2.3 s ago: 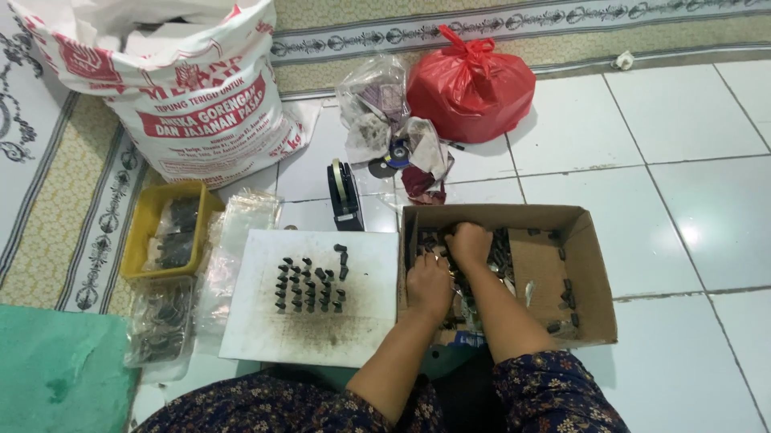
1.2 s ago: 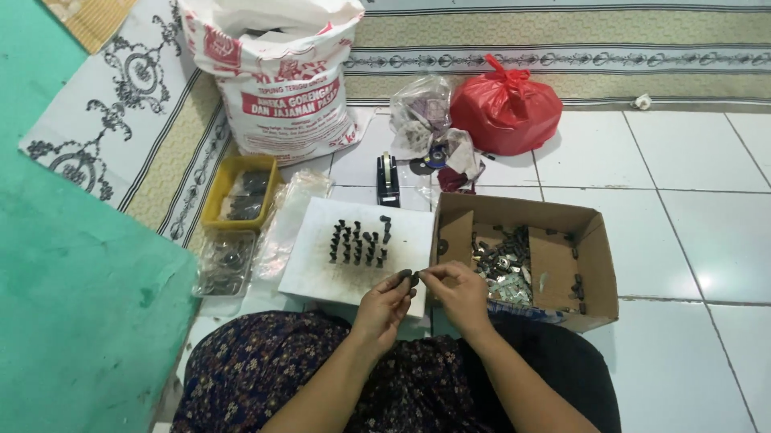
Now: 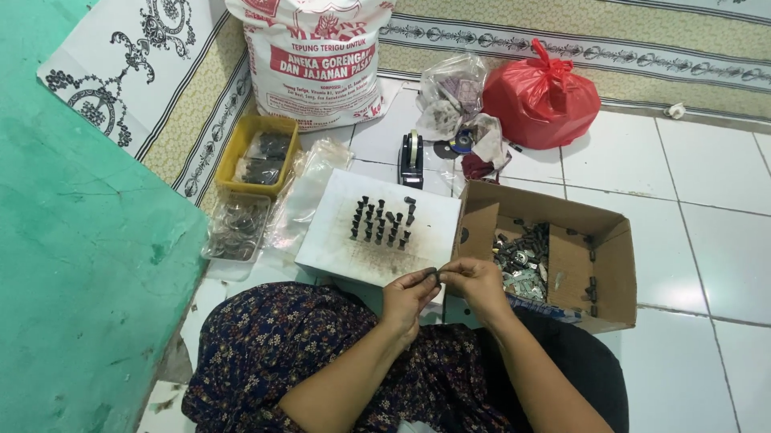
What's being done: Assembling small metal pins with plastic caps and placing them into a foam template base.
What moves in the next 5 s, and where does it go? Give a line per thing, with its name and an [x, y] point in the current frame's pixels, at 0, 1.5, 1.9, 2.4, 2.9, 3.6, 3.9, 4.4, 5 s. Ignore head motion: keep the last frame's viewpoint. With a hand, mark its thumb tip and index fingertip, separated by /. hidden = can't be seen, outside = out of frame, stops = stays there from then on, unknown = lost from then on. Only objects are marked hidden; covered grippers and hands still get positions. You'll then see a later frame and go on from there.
small black pin: [432, 275] [371, 194] [397, 202] stops
small black pin: hidden hidden hidden hidden hidden [519, 249] [473, 239] [439, 249] [438, 258]
left hand: [436, 276]/[433, 271] [374, 199]/[373, 186] [504, 250]/[510, 242] [509, 251]/[507, 253] [517, 236]/[517, 232] [529, 260]/[521, 250] [489, 248]/[476, 238] [448, 257]/[444, 246] [441, 260]/[439, 255]
right hand: [437, 276]/[437, 269] [467, 192]/[465, 185] [555, 226]/[560, 222] [530, 244]/[525, 245] [528, 237]/[530, 234] [548, 227]/[545, 223] [524, 222]/[524, 215] [457, 244]/[457, 242] [444, 256]/[447, 256]

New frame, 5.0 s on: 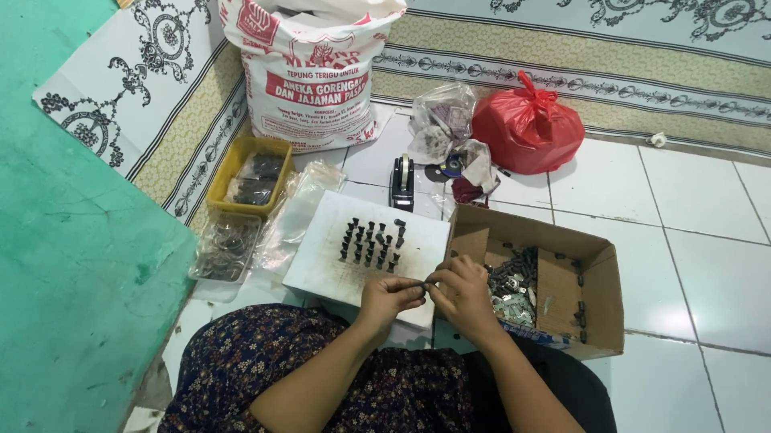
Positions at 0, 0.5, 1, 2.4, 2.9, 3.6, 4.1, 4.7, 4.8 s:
small black pin: [422, 285] [431, 294] [426, 277] [402, 227] [390, 221] stops
small black pin: hidden hidden hidden hidden hidden hidden [503, 251] [476, 270] [476, 269]
left hand: [423, 288]/[422, 282] [431, 298]/[430, 291] [427, 278]/[423, 270] [408, 234]/[407, 225] [504, 274]/[503, 268] [507, 267]/[506, 262] [509, 257]/[508, 252] [478, 276]/[475, 270] [476, 276]/[473, 271]
right hand: [426, 284]/[429, 285] [434, 302]/[435, 295] [428, 277]/[429, 272] [494, 216]/[495, 208] [513, 261]/[511, 257] [516, 263]/[517, 251] [509, 250]/[511, 247] [477, 268]/[475, 265] [478, 268]/[475, 264]

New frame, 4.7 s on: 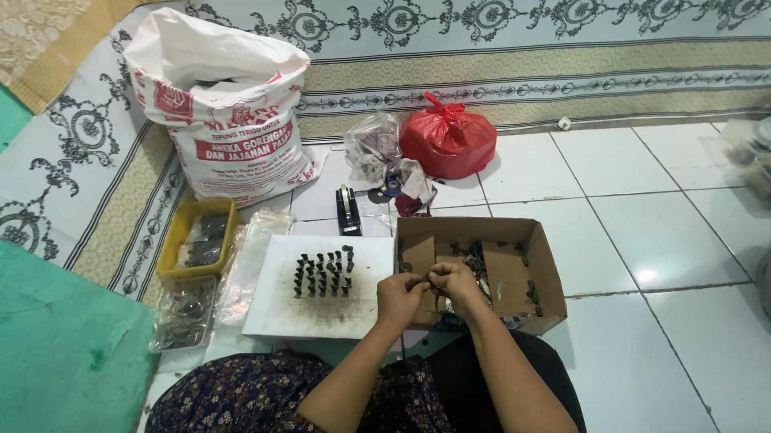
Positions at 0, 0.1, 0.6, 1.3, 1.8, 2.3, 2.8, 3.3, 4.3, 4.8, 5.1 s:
small black pin: [425, 279] [425, 278] [399, 288] [389, 313] [398, 317] [392, 311] [352, 277] [356, 274] [362, 283] stops
left hand: [425, 284]/[422, 280] [424, 285]/[420, 281] [397, 293]/[399, 289] [385, 315]/[388, 310] [394, 322]/[395, 317] [385, 312]/[386, 307] [347, 282]/[345, 276] [355, 276]/[352, 267] [452, 267]/[452, 268] [465, 249]/[461, 245] [461, 252]/[457, 248]
right hand: [428, 277]/[427, 275] [428, 277]/[425, 274] [402, 284]/[402, 277] [391, 318]/[390, 310] [397, 323]/[397, 315] [386, 312]/[390, 307] [370, 287]/[371, 279] [366, 289]/[364, 280] [460, 262]/[459, 261] [468, 255]/[468, 245] [457, 256]/[457, 251]

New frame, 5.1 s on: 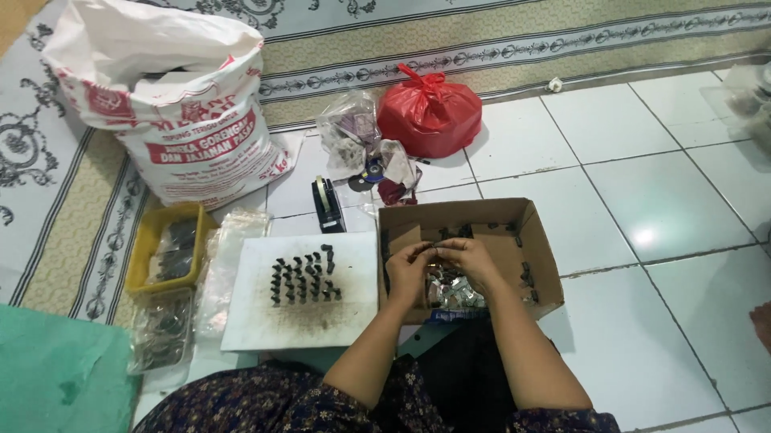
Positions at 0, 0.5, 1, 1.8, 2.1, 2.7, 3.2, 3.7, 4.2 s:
small black pin: [429, 247] [407, 279] [387, 296] [368, 313] [370, 306] [367, 307] [370, 301] [375, 309] [357, 287]
left hand: [436, 250]/[432, 244] [410, 285]/[407, 275] [387, 305]/[384, 298] [365, 312]/[369, 309] [364, 305]/[374, 303] [364, 304]/[374, 304] [369, 307]/[370, 298] [372, 311]/[373, 304] [352, 293]/[354, 285]
right hand: [433, 252]/[434, 246] [411, 281]/[414, 277] [397, 288]/[393, 289] [422, 269]/[415, 268] [375, 289]/[376, 297] [363, 298]/[361, 305] [375, 304]/[376, 299] [373, 312]/[377, 307] [355, 301]/[359, 290]

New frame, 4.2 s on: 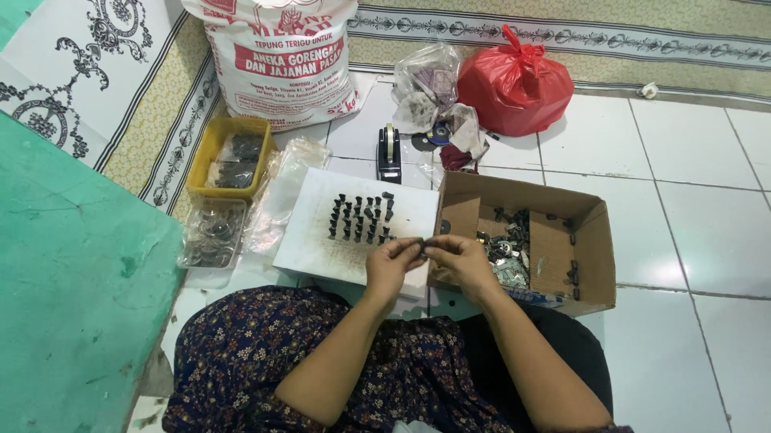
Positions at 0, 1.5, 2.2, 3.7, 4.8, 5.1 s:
small black pin: [423, 244] [404, 227] stops
small black pin: hidden hidden hidden [467, 247] [455, 252] [451, 255]
left hand: [417, 248]/[418, 241] [490, 239]/[492, 236] [497, 242]/[497, 232] [475, 254]/[476, 235] [463, 260]/[456, 248] [456, 262]/[447, 250]
right hand: [421, 256]/[424, 247] [504, 233]/[503, 227] [505, 235]/[504, 235] [488, 246]/[486, 239] [474, 247]/[475, 240] [458, 252]/[458, 241]

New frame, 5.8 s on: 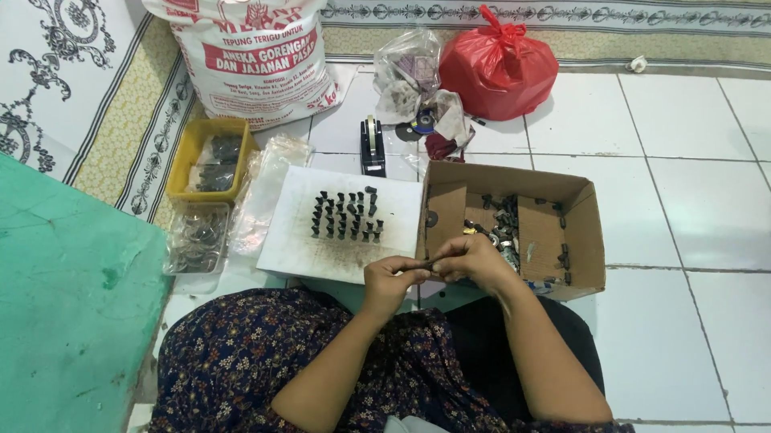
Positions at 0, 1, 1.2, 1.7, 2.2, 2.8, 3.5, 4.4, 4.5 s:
small black pin: [424, 263] [429, 268] [434, 267] [431, 267] [423, 265] [373, 212] [381, 200] stops
left hand: [425, 271]/[425, 261] [432, 274]/[429, 261] [431, 269]/[430, 259] [424, 266]/[428, 260] [416, 266]/[420, 263] [372, 218]/[364, 205] [453, 207]/[457, 197] [492, 213]/[497, 200] [496, 208]/[499, 200]
right hand: [435, 269]/[432, 258] [434, 270]/[437, 262] [436, 266]/[438, 262] [431, 268]/[434, 266] [420, 268]/[423, 266] [389, 211]/[388, 203] [481, 189]/[478, 176] [511, 209]/[509, 202] [512, 204]/[511, 201]

